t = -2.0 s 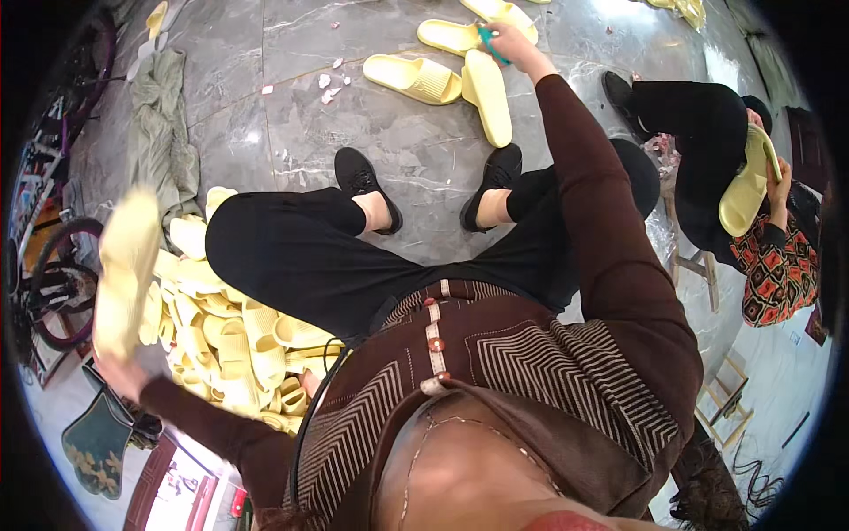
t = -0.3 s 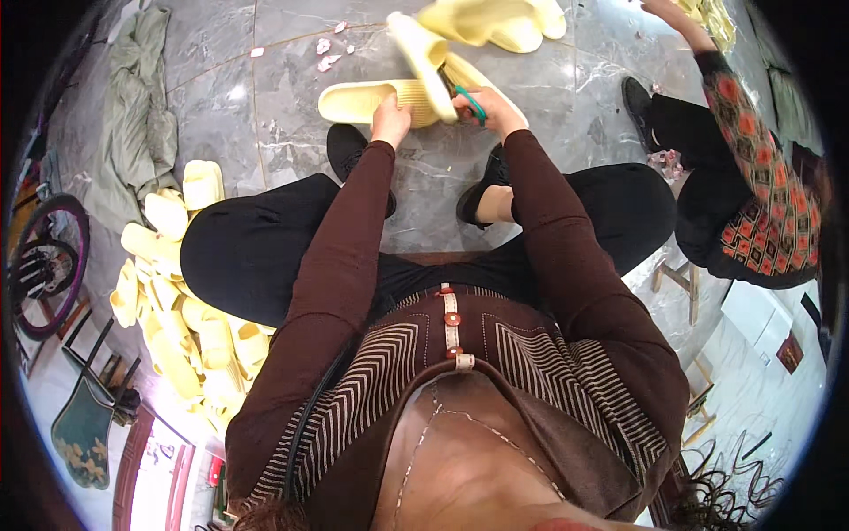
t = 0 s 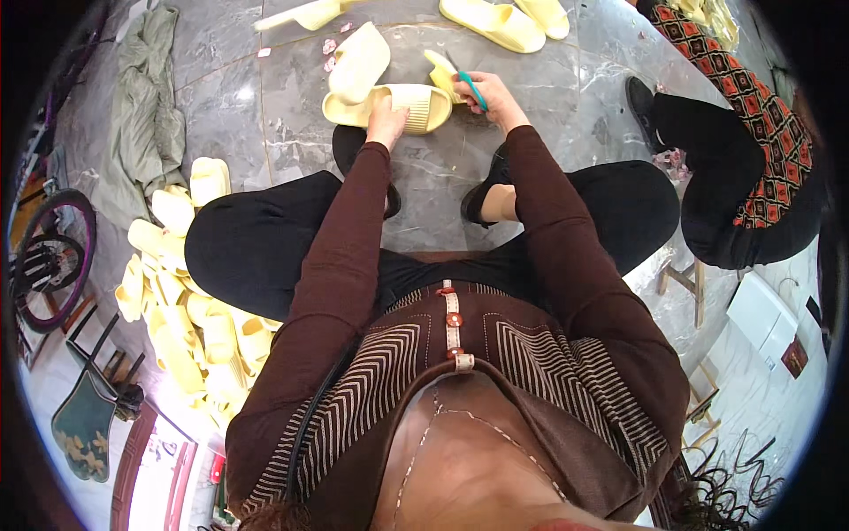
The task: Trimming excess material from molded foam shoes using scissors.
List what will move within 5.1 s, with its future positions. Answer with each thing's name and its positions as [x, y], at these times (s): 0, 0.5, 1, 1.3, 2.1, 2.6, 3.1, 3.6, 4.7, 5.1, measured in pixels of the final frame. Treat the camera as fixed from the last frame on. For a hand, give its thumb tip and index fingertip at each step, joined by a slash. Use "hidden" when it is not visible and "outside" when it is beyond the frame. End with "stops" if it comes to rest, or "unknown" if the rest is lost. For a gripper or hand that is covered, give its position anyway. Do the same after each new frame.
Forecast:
teal-handled scissors: [468, 85] [510, 38] [580, 45] [609, 32] [652, 35] [535, 40] [495, 53] [438, 71] [375, 94] [364, 88]
yellow foam slipper: [386, 108] [378, 77] [493, 31] [521, 21] [600, 92] [452, 153] [193, 121] hidden hidden hidden
yellow foam slipper: [443, 73] [443, 73] [443, 73] [462, 102] outside [329, 263] [143, 193] hidden hidden hidden
yellow foam slipper: hidden [299, 70] [299, 70] [299, 70] [299, 70] [299, 70] [299, 70] [299, 70] [304, 103] [307, 104]
left hand: [402, 109]/[397, 100] [414, 63]/[412, 49] [427, 23]/[427, 17] [429, 84]/[423, 90] [312, 90]/[325, 53] [285, 77]/[314, 65] [117, 202]/[105, 187] [131, 243]/[121, 240] [298, 118]/[299, 104] [298, 119]/[301, 106]
right hand: [458, 85]/[456, 81] [479, 40]/[487, 28] [563, 35]/[581, 29] [596, 28]/[616, 21] [632, 30]/[632, 8] [516, 44]/[520, 24] [481, 55]/[480, 40] [427, 79]/[433, 66] [369, 99]/[358, 101] [357, 88]/[347, 95]

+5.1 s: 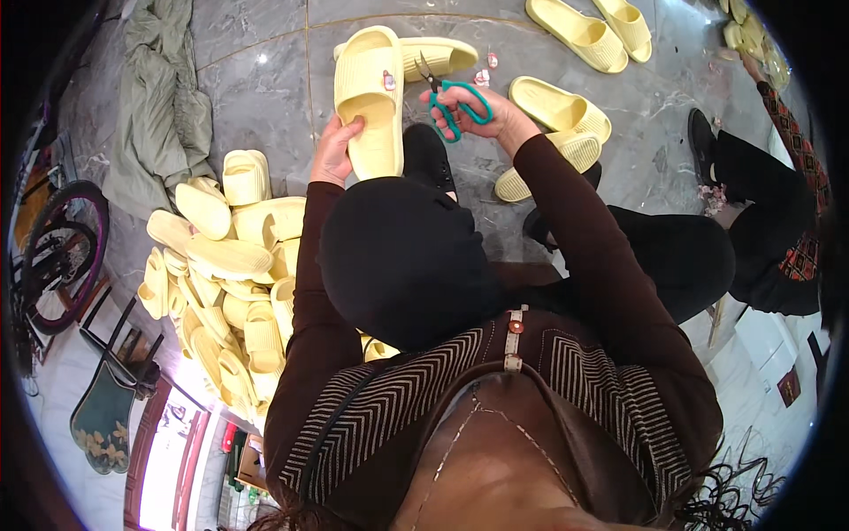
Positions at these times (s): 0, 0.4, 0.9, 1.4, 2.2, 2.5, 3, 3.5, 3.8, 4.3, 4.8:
teal-handled scissors: [447, 97] [447, 91] [426, 65] [520, 105] [580, 47] [644, 37] hidden [720, 77] [675, 100] [665, 122] [608, 114]
yellow foam slipper: [371, 104] [372, 106] [388, 103] [365, 94] [497, 91] [543, 44] outside [620, 95] [590, 100] [581, 117] [153, 149]
yellow foam slipper: [427, 56] [427, 56] [427, 56] [427, 56] [427, 56] [403, 58] [463, 88] [516, 221] [500, 193] [498, 227] [168, 227]
left hand: [361, 120]/[360, 102] [361, 125]/[362, 107] [373, 119]/[373, 104] [350, 114]/[346, 94] [473, 84]/[477, 61] [434, 66]/[427, 63] [411, 64]/[422, 61] [508, 157]/[519, 144] [492, 104]/[477, 113] [518, 136]/[498, 125] [136, 234]/[141, 232]
right hand: [441, 97]/[424, 101] [439, 91]/[426, 94] [419, 73]/[422, 43] [502, 110]/[507, 94] [566, 46]/[573, 27] [624, 35]/[632, 20] unknown

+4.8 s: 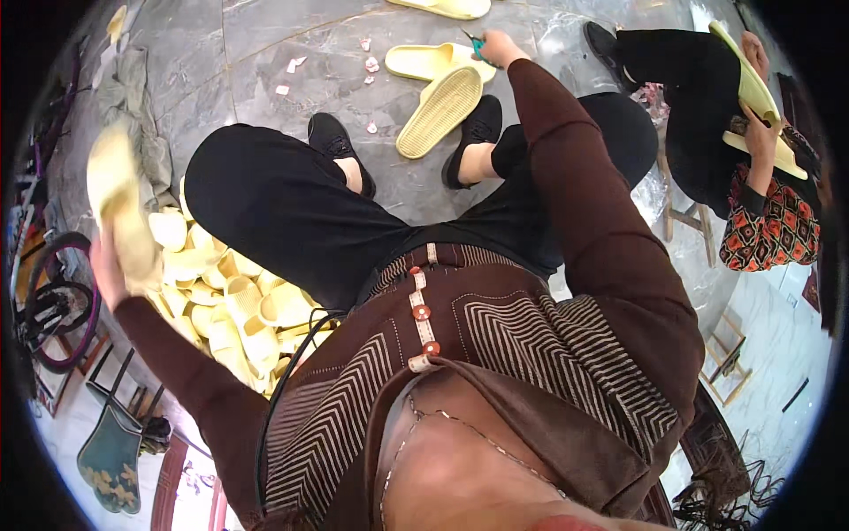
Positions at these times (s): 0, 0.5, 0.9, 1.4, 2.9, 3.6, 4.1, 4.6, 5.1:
teal-handled scissors: [478, 48] [470, 48] [463, 49] [452, 51] [422, 118] [448, 120] [477, 82] outside outside
yellow foam slipper: [439, 112] [414, 91] [400, 83] [411, 103] [421, 151] [425, 149] [455, 135] [452, 18] outside
yellow foam slipper: [435, 61] [435, 61] [435, 61] [435, 61] [435, 61] [435, 61] [435, 61] [402, 105] [403, 46]
left hand: [104, 230]/[110, 236] [93, 254]/[86, 242] [357, 55]/[373, 58] [387, 79]/[390, 75] [401, 138]/[400, 137] [407, 137]/[400, 138] [444, 115]/[439, 115] [408, 109]/[407, 109] [383, 52]/[382, 46]
right hand: [466, 51]/[475, 38] [442, 36]/[443, 23] outside [453, 58]/[433, 45] [417, 130]/[424, 129] [433, 118]/[447, 127] [466, 80]/[469, 85] outside outside

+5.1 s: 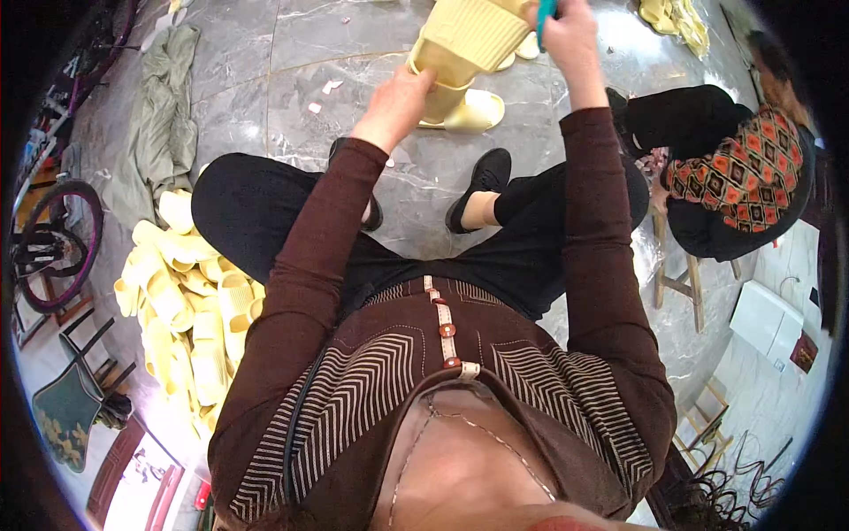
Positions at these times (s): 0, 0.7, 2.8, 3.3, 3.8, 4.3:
teal-handled scissors: [547, 15] [556, 25] [498, 85] [453, 113] [486, 109] [492, 112]
yellow foam slipper: [440, 88] [422, 64] hidden hidden hidden hidden
yellow foam slipper: [466, 112] [466, 112] [466, 112] [466, 112] [447, 88] [451, 94]
yellow foam slipper: [437, 58] [437, 58] [437, 58] [437, 58] [445, 32] [457, 32]
left hand: [422, 89]/[422, 83] [365, 67]/[392, 65] [201, 87]/[226, 59] [371, 97]/[376, 98] [434, 52]/[437, 35] [452, 56]/[474, 45]
right hand: outside [541, 16]/[547, 8] [486, 89]/[489, 85] [441, 105]/[441, 107] [476, 104]/[486, 103] [482, 108]/[501, 108]

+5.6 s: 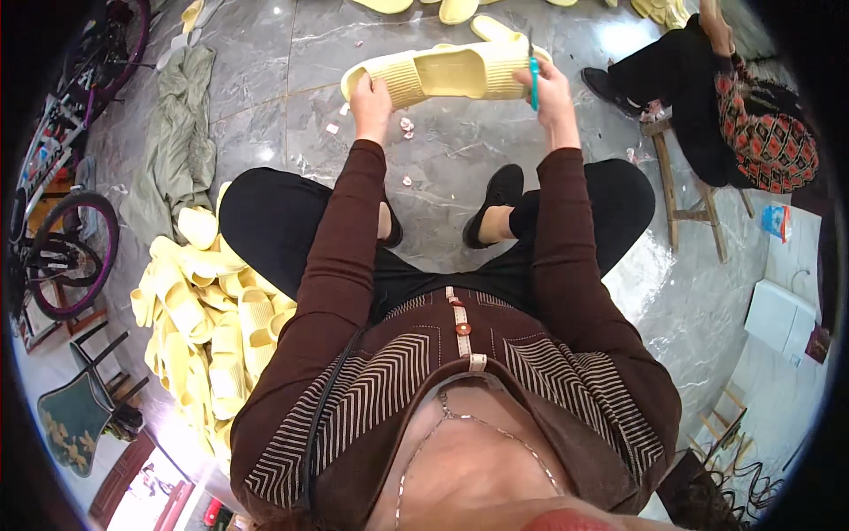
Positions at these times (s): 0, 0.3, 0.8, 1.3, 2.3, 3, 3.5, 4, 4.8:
teal-handled scissors: [533, 74] [552, 69] [524, 80] [511, 77] [471, 112] [521, 84] [494, 83] [485, 79] [424, 185]
yellow foam slipper: [484, 70] [481, 65] [467, 83] [462, 79] hidden hidden hidden hidden hidden
yellow foam slipper: [402, 80] [391, 77] [399, 98] [396, 101] hidden hidden hidden hidden hidden
yellow foam slipper: [499, 63] [499, 63] [499, 63] [499, 63] [499, 63] [499, 63] [465, 52] [454, 49] [381, 176]
left hand: [390, 79]/[384, 76] [347, 55]/[335, 53] [337, 60]/[367, 65] [377, 71]/[376, 66] [145, 314]/[147, 299] [369, 54]/[373, 45] [363, 46]/[367, 41] [347, 46]/[352, 42] [392, 155]/[384, 157]
right hand: [518, 69]/[523, 58] [540, 67]/[540, 55] [508, 78]/[507, 65] [501, 72]/[500, 64] [452, 109]/[454, 110] [510, 82]/[524, 83] [485, 75]/[492, 76] [477, 73]/[482, 70] [414, 183]/[419, 177]

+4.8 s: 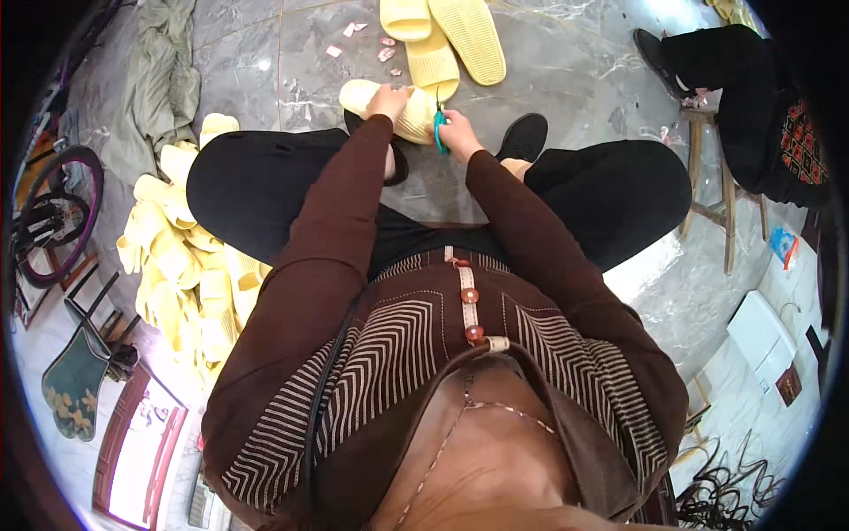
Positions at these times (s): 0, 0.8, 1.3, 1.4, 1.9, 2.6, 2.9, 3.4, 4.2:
teal-handled scissors: [439, 125] [459, 107] [479, 86] [483, 91] [544, 40] [586, 21] [557, 37] [553, 44] [565, 46]
yellow foam slipper: [391, 110] [397, 107] [405, 112] [406, 105] [465, 52] [503, 8] [518, 70] [516, 110] [513, 101]
yellow foam slipper: [432, 64] [432, 64] [432, 64] [432, 64] [432, 64] [466, 100] [448, 115] [447, 129] [428, 91]
left hand: [406, 87]/[397, 86] [434, 107]/[433, 95] [435, 109]/[430, 105] [430, 93]/[424, 89] [462, 57]/[456, 52] [460, 100]/[461, 97] [445, 92]/[449, 83] [445, 93]/[451, 79] [351, 21]/[358, 36]
right hand: [429, 122]/[435, 115] [453, 115]/[450, 112] [462, 86]/[467, 81] [465, 88]/[474, 81] [535, 38]/[546, 27] [582, 16]/outside [546, 40]/[550, 17] [538, 47]/[535, 28] [544, 42]/[542, 31]

